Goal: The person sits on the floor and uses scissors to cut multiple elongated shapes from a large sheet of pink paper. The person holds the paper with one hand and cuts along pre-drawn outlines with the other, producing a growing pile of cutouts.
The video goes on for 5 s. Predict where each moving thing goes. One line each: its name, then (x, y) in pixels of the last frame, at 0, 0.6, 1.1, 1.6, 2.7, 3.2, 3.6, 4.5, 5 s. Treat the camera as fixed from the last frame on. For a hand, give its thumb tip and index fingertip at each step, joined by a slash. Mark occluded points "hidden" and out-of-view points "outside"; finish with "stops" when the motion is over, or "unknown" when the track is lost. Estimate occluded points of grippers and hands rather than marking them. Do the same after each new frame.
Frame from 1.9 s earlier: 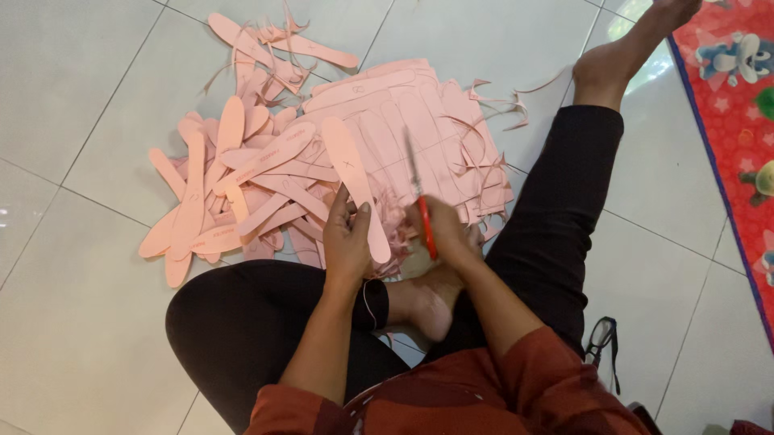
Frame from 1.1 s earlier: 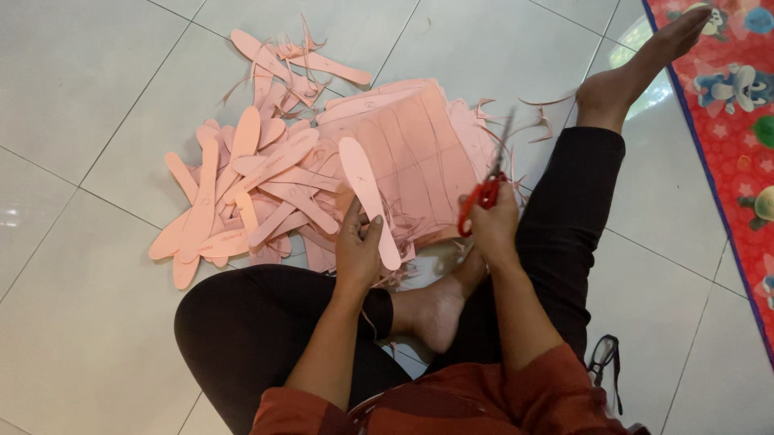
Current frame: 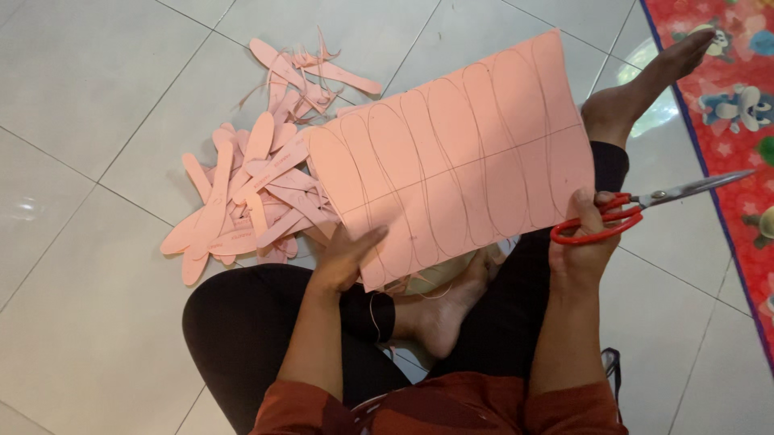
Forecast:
red-handled scissors: (633, 205) (470, 295) (456, 291) (436, 292) (448, 287) (449, 289) (450, 286) (453, 288) (454, 279)
large pink sheet with outlines: (450, 163) (379, 127) (405, 133) (428, 144) (447, 148) (448, 147) (449, 145) (460, 151) (476, 163)
left hand: (385, 225)/(376, 206) (345, 198)/(335, 185) (358, 204)/(344, 187) (375, 211)/(364, 194) (396, 218)/(395, 207) (397, 220)/(395, 207) (398, 220)/(395, 209) (388, 218)/(383, 200) (402, 227)/(398, 210)
right hand: (584, 193)/(602, 195) (459, 304)/(453, 286) (443, 301)/(438, 288) (423, 296)/(425, 298) (437, 290)/(442, 312) (439, 291)/(449, 320) (441, 289)/(448, 314) (442, 290)/(447, 315) (445, 278)/(445, 308)

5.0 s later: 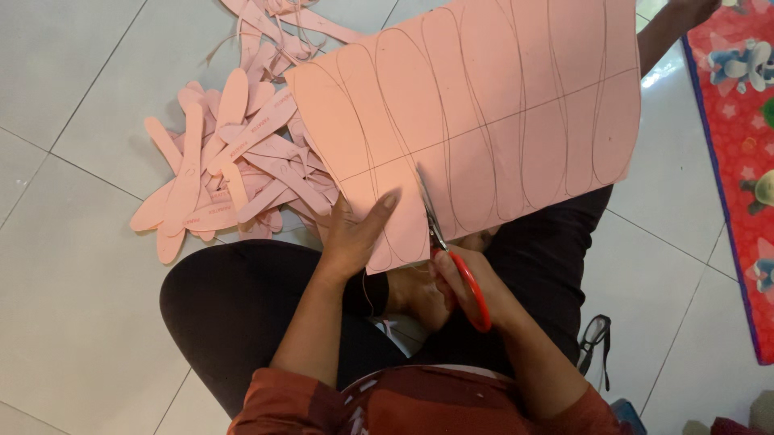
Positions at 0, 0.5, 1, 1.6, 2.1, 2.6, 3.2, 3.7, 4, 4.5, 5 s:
red-handled scissors: (447, 250) (450, 249) (449, 250) (451, 247) (448, 250) (445, 249) (442, 239) (438, 235) (439, 226) (438, 228) (431, 233)
large pink sheet with outlines: (472, 127) (481, 121) (464, 128) (479, 160) (480, 154) (467, 155) (482, 162) (470, 159) (480, 164) (475, 160) (467, 172)
left hand: (393, 197)/(388, 179) (394, 198)/(393, 183) (376, 187)/(375, 173) (390, 196)/(392, 183) (390, 196)/(391, 181) (375, 192)/(371, 179) (385, 197)/(390, 185) (383, 196)/(387, 186) (388, 201)/(393, 189) (383, 201)/(387, 188) (375, 194)/(381, 186)
right hand: (438, 250)/(437, 279) (439, 253)/(446, 278) (438, 254)/(445, 278) (440, 251)/(447, 281) (433, 251)/(442, 279) (432, 251)/(437, 272) (429, 239)/(432, 268) (428, 235)/(432, 268) (426, 225)/(426, 256) (423, 225)/(434, 262) (420, 234)/(420, 247)

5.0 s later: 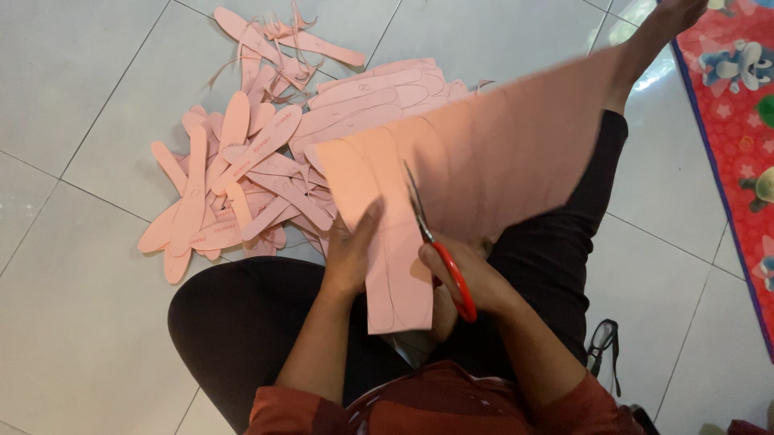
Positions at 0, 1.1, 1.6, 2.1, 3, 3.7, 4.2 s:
red-handled scissors: (433, 243) (436, 230) (435, 222) (436, 224) (426, 199) (431, 221) (445, 245)
large pink sheet with outlines: (466, 181) (469, 183) (478, 180) (486, 182) (466, 152) (459, 163) (459, 163)
pink strip with two outlines: hidden hidden hidden hidden (387, 231) (397, 260) (393, 277)
left hand: (376, 207)/(382, 198) (386, 210)/(394, 201) (387, 214)/(395, 203) (389, 214)/(397, 206) (381, 209)/(390, 201) (376, 205)/(381, 190) (388, 212)/(391, 198)
right hand: (422, 244)/(424, 257) (428, 227)/(423, 253) (421, 219)/(421, 244) (421, 217)/(423, 248) (413, 197)/(420, 234) (418, 245)/(427, 253) (438, 255)/(429, 250)

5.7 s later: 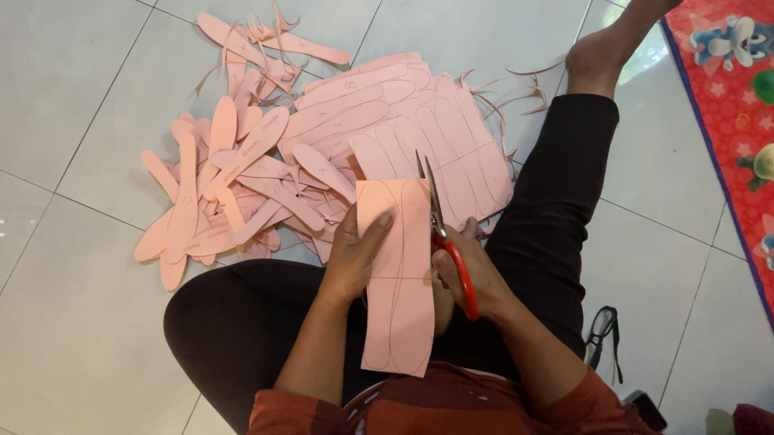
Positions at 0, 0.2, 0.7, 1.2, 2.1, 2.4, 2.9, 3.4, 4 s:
red-handled scissors: (445, 242) (445, 241) (447, 243) (454, 244) (467, 216) (439, 235) (440, 238) stops
pink strip with two outlines: (398, 278) (396, 279) (391, 280) (385, 286) (369, 238) (332, 228) (336, 239) (328, 236) (324, 232)
right hand: (438, 252)/(424, 243) (437, 254)/(429, 248) (443, 256)/(442, 265) (446, 261)/(441, 252) (475, 226)/(451, 253) (432, 245)/(419, 255) (437, 247)/(420, 250) (432, 257)/(415, 240) (441, 258)/(414, 243)

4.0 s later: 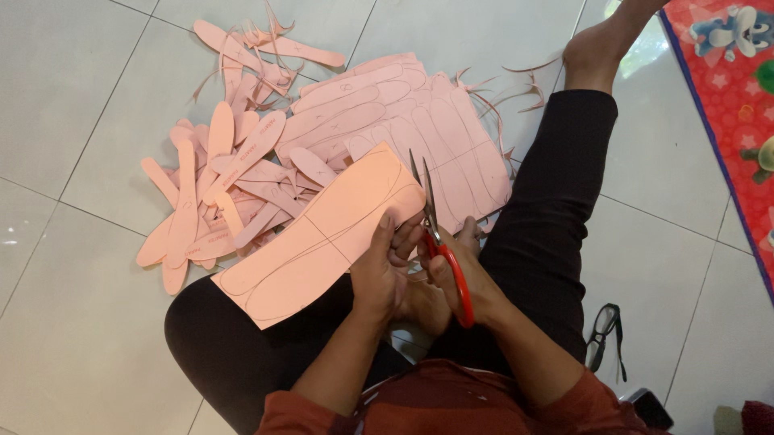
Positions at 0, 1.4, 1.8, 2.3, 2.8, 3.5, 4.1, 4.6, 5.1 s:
red-handled scissors: (437, 243) (433, 248) (440, 249) (445, 256) (452, 259) (448, 252) stops
pink strip with two outlines: (324, 234) (303, 197) (314, 194) (312, 176) (316, 163) (352, 124) (350, 118) (354, 121) (367, 122)
left hand: (385, 217)/(400, 205) (397, 203)/(401, 204) (406, 211)/(411, 209) (400, 213)/(405, 214) (392, 221)/(394, 215) (405, 208)/(358, 174) (401, 210)/(363, 171) (398, 209)/(361, 170) (398, 204)/(380, 173)
right hand: (439, 258)/(414, 244) (423, 265)/(420, 262) (439, 266)/(415, 245) (446, 274)/(444, 275) (451, 279)/(454, 277) (446, 264)/(434, 266) (445, 266)/(452, 276) (440, 259)/(437, 261) (440, 256)/(442, 264)

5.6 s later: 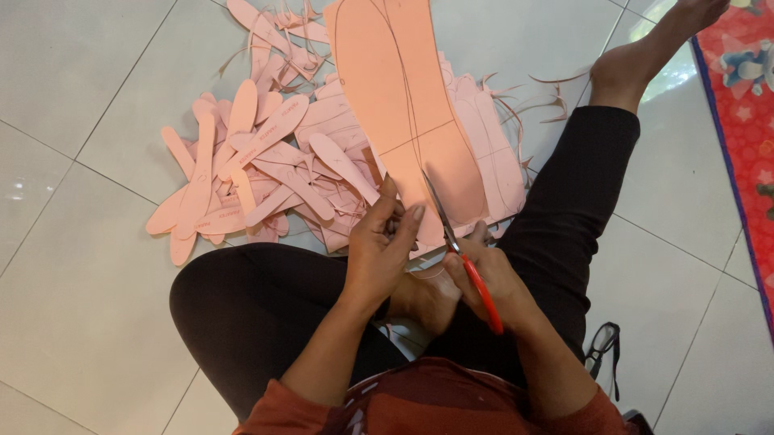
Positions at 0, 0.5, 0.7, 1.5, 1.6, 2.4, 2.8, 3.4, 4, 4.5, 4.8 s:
red-handled scissors: (461, 254) (457, 254) (458, 255) (452, 255) (452, 258) (454, 265) (456, 259) (459, 269) (454, 260) (458, 262) (462, 271)
pink strip with two outlines: (405, 123) (397, 127) (408, 130) (397, 141) (397, 141) (393, 149) (412, 158) (406, 155) (399, 156) (417, 171) (415, 169)
left hand: (420, 209)/(413, 184) (402, 192)/(390, 165) (411, 200)/(410, 187) (391, 189)/(372, 160) (391, 190)/(371, 157) (393, 199)/(380, 171) (411, 205)/(413, 186) (409, 205)/(403, 176) (396, 190)/(384, 168) (412, 203)/(405, 186) (414, 201)/(407, 183)
right hand: (447, 255)/(452, 271) (445, 257)/(456, 273) (445, 258)/(447, 270) (440, 258)/(448, 282) (439, 264)/(445, 283) (439, 281)/(438, 303) (438, 275)/(429, 256) (439, 269)/(422, 233) (435, 274)/(426, 232) (443, 270)/(432, 238) (444, 274)/(438, 246)

